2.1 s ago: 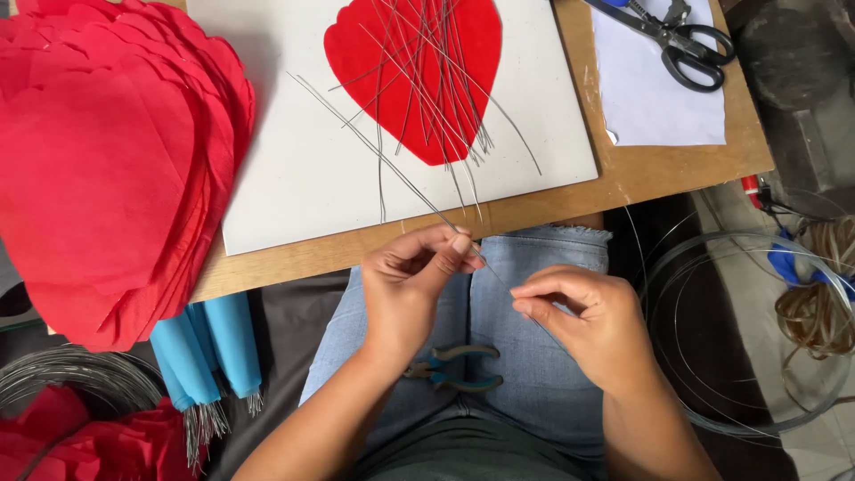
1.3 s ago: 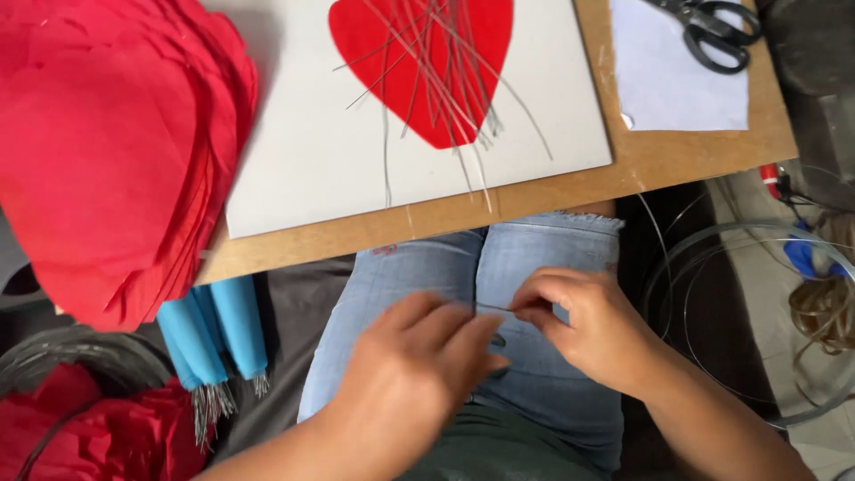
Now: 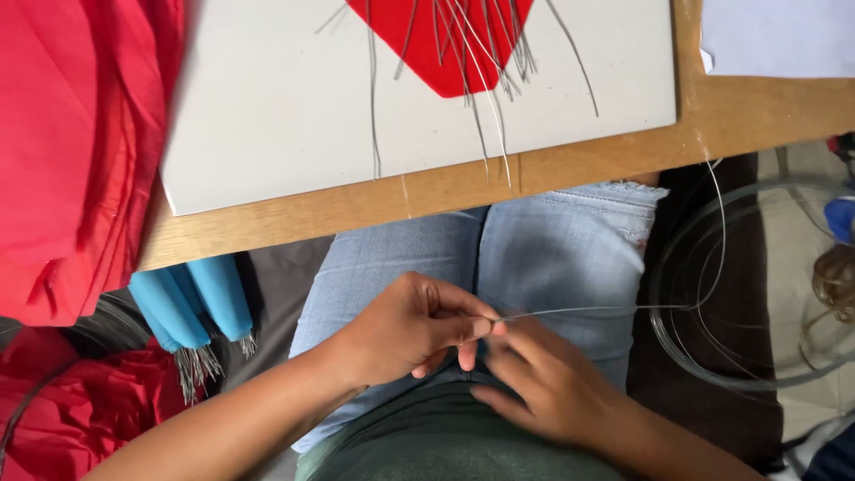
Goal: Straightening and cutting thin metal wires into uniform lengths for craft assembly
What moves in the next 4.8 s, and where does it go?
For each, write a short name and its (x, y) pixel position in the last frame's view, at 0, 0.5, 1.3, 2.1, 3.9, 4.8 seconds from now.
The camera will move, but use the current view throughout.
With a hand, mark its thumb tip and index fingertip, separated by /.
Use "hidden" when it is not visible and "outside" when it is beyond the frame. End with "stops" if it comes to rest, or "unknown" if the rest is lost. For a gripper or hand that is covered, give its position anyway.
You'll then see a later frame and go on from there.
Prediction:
blue-handled cutting pliers: hidden (545, 356) (593, 359) (573, 340) hidden hidden
bundle of cut wires: (477, 43) (477, 43) (477, 43) (477, 43) (477, 43) outside
long thin wire from coil: (534, 314) (555, 300) (637, 351) (625, 314) hidden hidden
left hand: (488, 324)/(505, 334) (493, 317)/(512, 327) (565, 361)/(574, 377) (547, 341)/(564, 358) (519, 317)/(503, 307) outside
right hand: (474, 392)/(486, 360) (533, 372)/(537, 343) (569, 371)/(560, 354) (539, 342)/(532, 319) (686, 366)/(666, 365) outside

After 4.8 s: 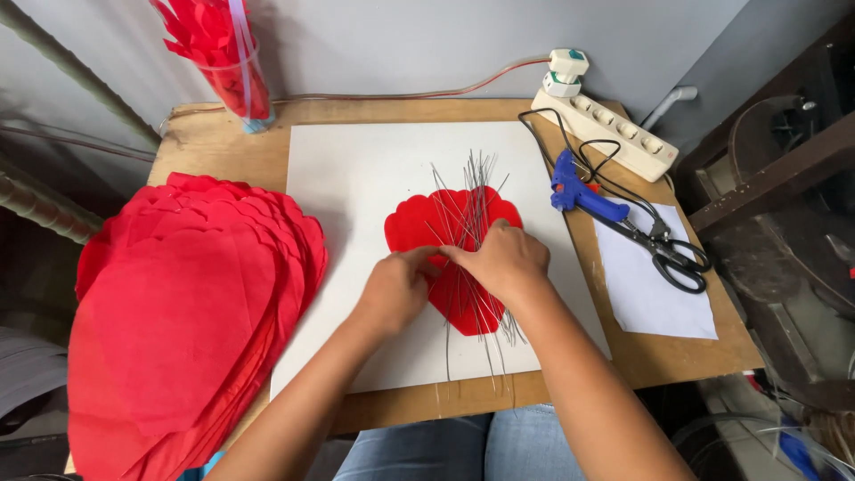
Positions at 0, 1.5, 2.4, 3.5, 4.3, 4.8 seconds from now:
bundle of cut wires: (474, 247) (533, 188) (591, 142) (515, 178) (526, 179) (462, 168)
left hand: (421, 279)/(441, 253) (506, 202)/(517, 173) (442, 199)/(484, 203) (413, 199)/(463, 197) (416, 199)/(464, 198) (466, 218)/(475, 217)
right hand: (446, 245)/(495, 246) (499, 184)/(514, 184) (552, 120)/(545, 167) (463, 168)/(480, 203) (488, 157)/(496, 207) (495, 158)/(487, 155)

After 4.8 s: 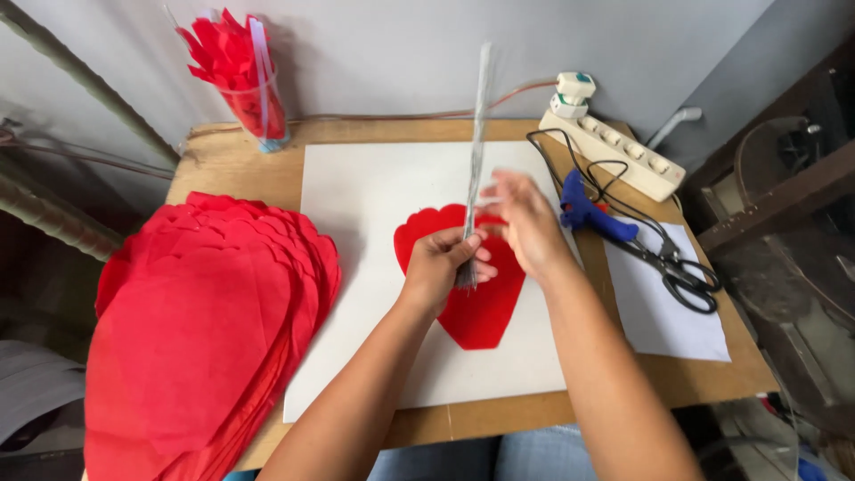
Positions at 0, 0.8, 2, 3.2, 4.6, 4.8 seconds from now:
bundle of cut wires: (473, 187) (500, 191) (457, 185) (448, 187) (452, 199) (476, 218)
left hand: (477, 236)/(485, 235) (483, 238)/(496, 242) (457, 231)/(463, 231) (445, 227)/(449, 227) (453, 234)/(459, 235) (470, 242)/(475, 244)
right hand: (506, 179)/(497, 174) (490, 218)/(488, 223) (492, 218)/(493, 213) (505, 238)/(504, 231) (496, 211)/(505, 206) (488, 216)/(484, 213)

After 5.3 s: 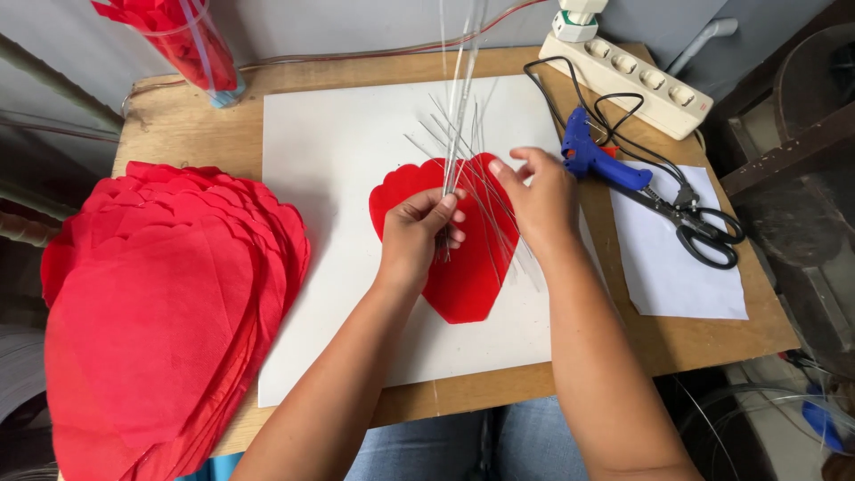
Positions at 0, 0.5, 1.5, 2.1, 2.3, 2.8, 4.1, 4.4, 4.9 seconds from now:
bundle of cut wires: (453, 154) (468, 170) (444, 156) (466, 163) (470, 173) stops
right hand: (494, 164)/(513, 157) (476, 176)/(478, 184) (478, 168)/(475, 175) (474, 174)/(475, 172) (490, 162)/(486, 167) (474, 170)/(476, 166) stops

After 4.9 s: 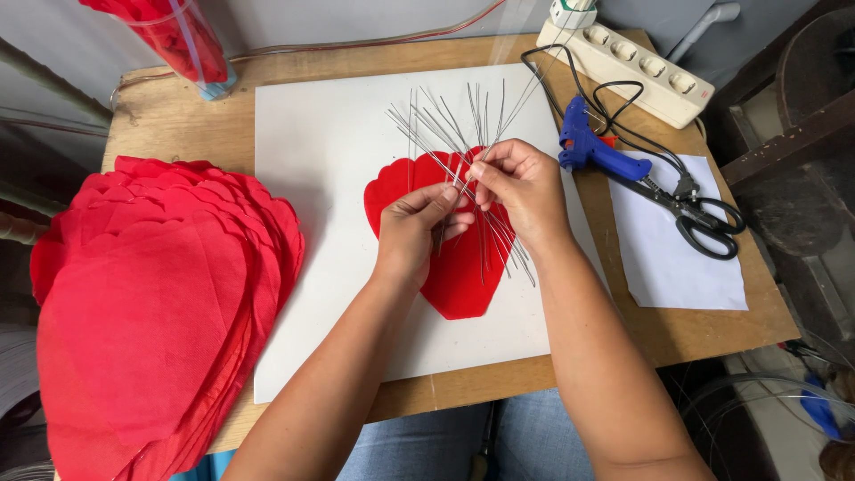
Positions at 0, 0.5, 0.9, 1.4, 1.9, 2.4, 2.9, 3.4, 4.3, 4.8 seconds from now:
long thin wire from coil: hidden hidden hidden hidden hidden hidden hidden (546, 430) (450, 368) (225, 274)
straight cut wire piece: hidden (426, 120) (456, 175) (334, 115) (350, 118) (409, 180) (397, 252) (398, 306) stops
left hand: (451, 190)/(455, 186) (436, 181)/(438, 176) (461, 193)/(465, 188) (350, 153)/(357, 145) (363, 151)/(368, 147) (411, 223)/(420, 212) (406, 341)/(395, 300) outside/(516, 438) outside (122, 316)/(120, 289)
right hand: (473, 166)/(476, 161) (488, 158)/(496, 151) (473, 159)/(470, 163) (498, 150)/(493, 142) (500, 141)/(510, 131) (522, 437)/(521, 431) outside outside/(580, 423) (730, 479)/(726, 435) unknown

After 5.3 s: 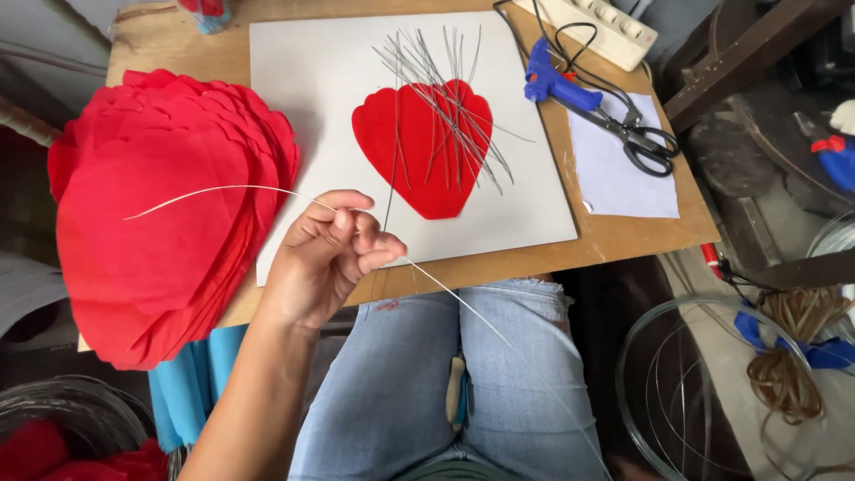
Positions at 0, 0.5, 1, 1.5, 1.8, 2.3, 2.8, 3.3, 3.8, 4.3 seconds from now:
long thin wire from coil: (367, 230) (459, 299) (436, 282) (438, 298) (438, 297) (439, 301) (432, 298) (432, 298) (435, 294) (410, 268)
left hand: (344, 215)/(366, 201) (463, 299)/(489, 306) (444, 280)/(453, 297) (462, 310)/(463, 317) (446, 294)/(449, 304) (445, 297)/(452, 310) (411, 266)/(425, 257) (411, 257)/(415, 268) (430, 270)/(428, 284) (404, 251)/(405, 243)
right hand: (640, 480)/(619, 452) (557, 353)/(517, 342) (531, 380)/(503, 362) (503, 365)/(480, 351) (496, 377)/(475, 359) (481, 363)/(462, 340) (482, 371)/(466, 343) (477, 371)/(464, 342) (481, 353)/(462, 321) (489, 371)/(468, 349)

